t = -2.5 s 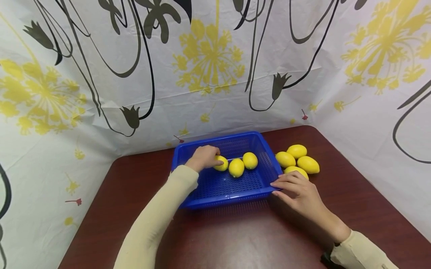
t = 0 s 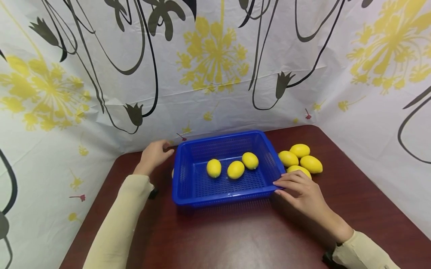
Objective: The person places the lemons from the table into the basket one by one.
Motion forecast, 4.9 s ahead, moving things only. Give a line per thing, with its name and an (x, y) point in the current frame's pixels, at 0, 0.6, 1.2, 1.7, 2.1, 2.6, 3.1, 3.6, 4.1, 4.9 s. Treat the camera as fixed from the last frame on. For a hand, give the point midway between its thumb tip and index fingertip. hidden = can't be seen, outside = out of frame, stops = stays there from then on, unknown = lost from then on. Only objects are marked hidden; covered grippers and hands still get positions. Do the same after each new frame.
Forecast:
yellow lemon: (173, 174) (173, 174) hidden hidden hidden hidden (173, 169) (169, 157) (167, 147) (185, 144)
left hand: (176, 148) (178, 162) (183, 170) (183, 169) (182, 165) (181, 166) (179, 165) (173, 157) (173, 148) (191, 145)

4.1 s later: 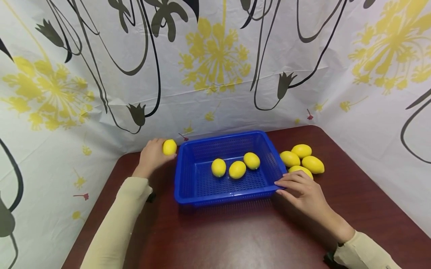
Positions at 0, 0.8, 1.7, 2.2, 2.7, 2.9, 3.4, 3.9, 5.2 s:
yellow lemon: (170, 147) (187, 144) (205, 146) (208, 155) (210, 158) (213, 159) (207, 163) (213, 162) (213, 162)
left hand: (175, 148) (193, 145) (209, 150) (211, 159) (213, 163) (215, 162) (216, 159) (215, 154) (194, 175)

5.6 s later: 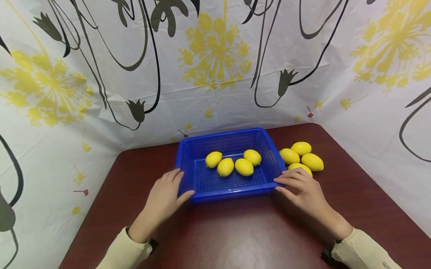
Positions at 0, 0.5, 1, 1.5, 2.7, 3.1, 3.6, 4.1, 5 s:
yellow lemon: (290, 156) (290, 156) (290, 156) (290, 156) (290, 156) (283, 153) (284, 154) (284, 154) (277, 132)
left hand: (192, 182) (190, 192) (188, 196) stops
right hand: (279, 185) (279, 185) (280, 183) (293, 149) (285, 154) (283, 152) (287, 153) (287, 154) (279, 133)

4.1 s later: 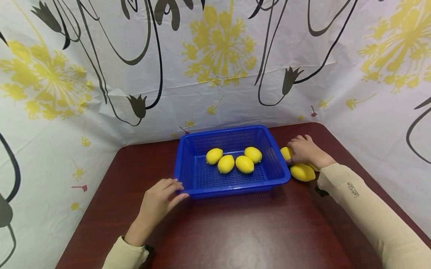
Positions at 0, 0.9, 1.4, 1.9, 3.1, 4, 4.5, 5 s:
yellow lemon: (288, 155) (281, 132) (267, 129) (255, 128) (212, 134) (200, 153) (201, 157) hidden
right hand: (289, 154) (283, 132) (269, 130) (257, 130) (212, 137) (202, 156) (203, 160) unknown

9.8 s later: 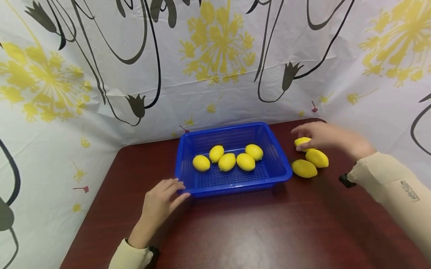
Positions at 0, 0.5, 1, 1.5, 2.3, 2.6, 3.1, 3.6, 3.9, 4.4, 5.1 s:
yellow lemon: (304, 168) (304, 168) (304, 168) (303, 168) (302, 167) (301, 164) (299, 157) (298, 144) (294, 140) (278, 143) (256, 157)
right hand: (297, 142) (298, 160) (302, 168) (305, 170) (304, 168) (303, 166) (301, 157) (301, 146) (296, 141) (280, 146) (260, 160)

